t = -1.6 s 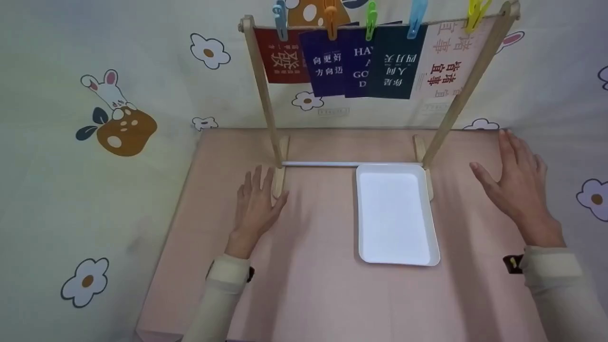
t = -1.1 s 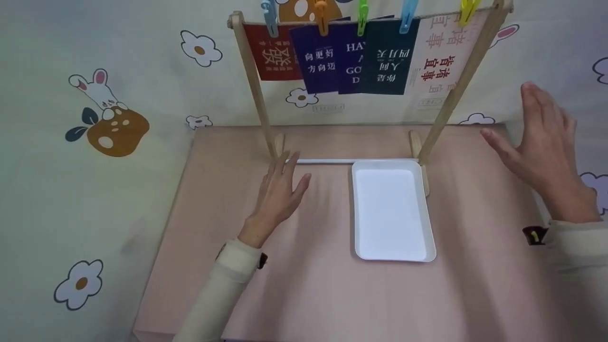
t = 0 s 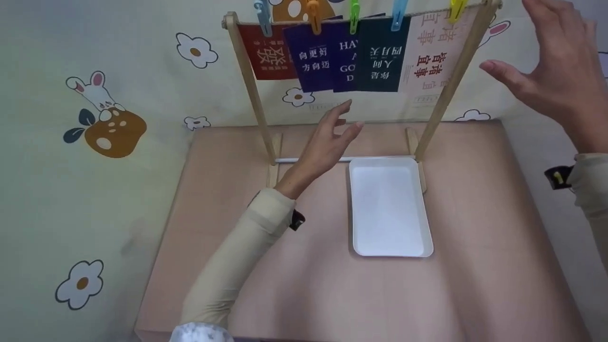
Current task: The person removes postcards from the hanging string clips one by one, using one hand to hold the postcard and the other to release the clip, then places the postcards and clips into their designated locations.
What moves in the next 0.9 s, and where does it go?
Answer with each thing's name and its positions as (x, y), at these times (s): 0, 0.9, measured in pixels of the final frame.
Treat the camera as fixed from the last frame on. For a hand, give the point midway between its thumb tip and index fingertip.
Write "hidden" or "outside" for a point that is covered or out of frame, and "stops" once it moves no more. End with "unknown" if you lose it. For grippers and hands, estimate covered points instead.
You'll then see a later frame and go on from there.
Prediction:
left hand: (352, 114) (389, 87)
right hand: (496, 30) outside

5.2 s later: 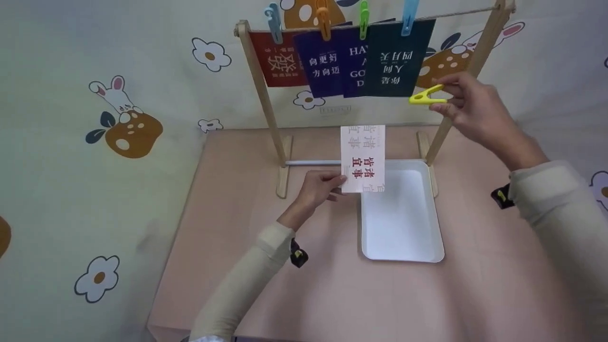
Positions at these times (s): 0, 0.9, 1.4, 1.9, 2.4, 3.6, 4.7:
pale pink postcard with red characters: (363, 159) (332, 200) (328, 207) stops
yellow clip: (428, 96) (400, 151) (393, 174) (393, 180) (391, 183) stops
left hand: (343, 179) (316, 218) (312, 223) (311, 224) (312, 223) (312, 208) (340, 131)
right hand: (430, 97) (400, 157) (395, 177) (394, 183) (394, 185) (410, 174) (416, 97)

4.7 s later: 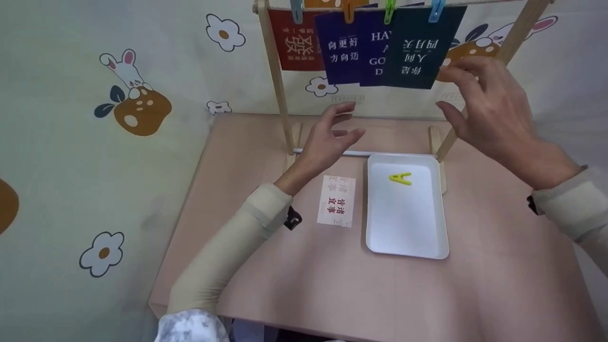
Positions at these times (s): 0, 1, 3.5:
dark green postcard: (422, 48) (422, 48) (410, 58)
left hand: (355, 119) (368, 81) (381, 92)
right hand: (439, 89) (424, 19) unknown

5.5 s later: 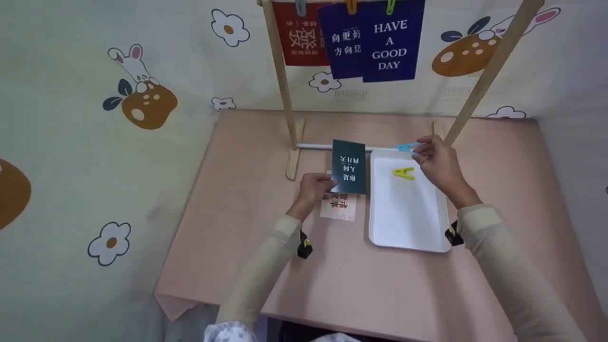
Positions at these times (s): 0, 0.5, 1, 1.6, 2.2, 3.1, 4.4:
dark green postcard: (349, 167) (343, 183) (339, 192) stops
light blue clip: (410, 147) (406, 171) (402, 184) stops
left hand: (332, 183) (325, 197) (319, 206) (320, 205) (320, 208) (343, 151) (350, 73)
right hand: (413, 152) (409, 174) (405, 187) (410, 188) (411, 188) (423, 133) (401, 6)

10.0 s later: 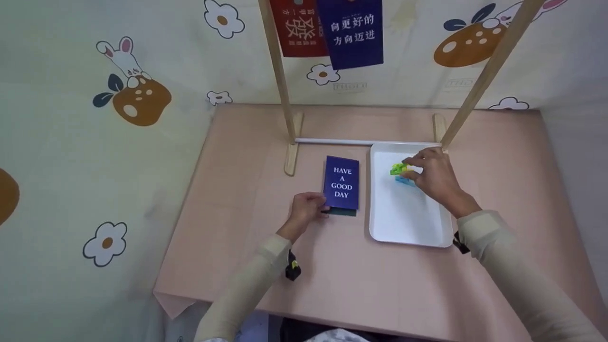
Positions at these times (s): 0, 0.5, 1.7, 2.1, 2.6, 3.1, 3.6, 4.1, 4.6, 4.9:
green clip: (399, 169) (405, 190) stops
left hand: (321, 201) (317, 207) (318, 211) (317, 200) (320, 187) (320, 166) (324, 139) (325, 105) (325, 84) (328, 75)
right hand: (399, 172) (406, 192) (408, 195) (408, 193) (413, 171) (408, 142) (404, 95) (395, 44) outside outside

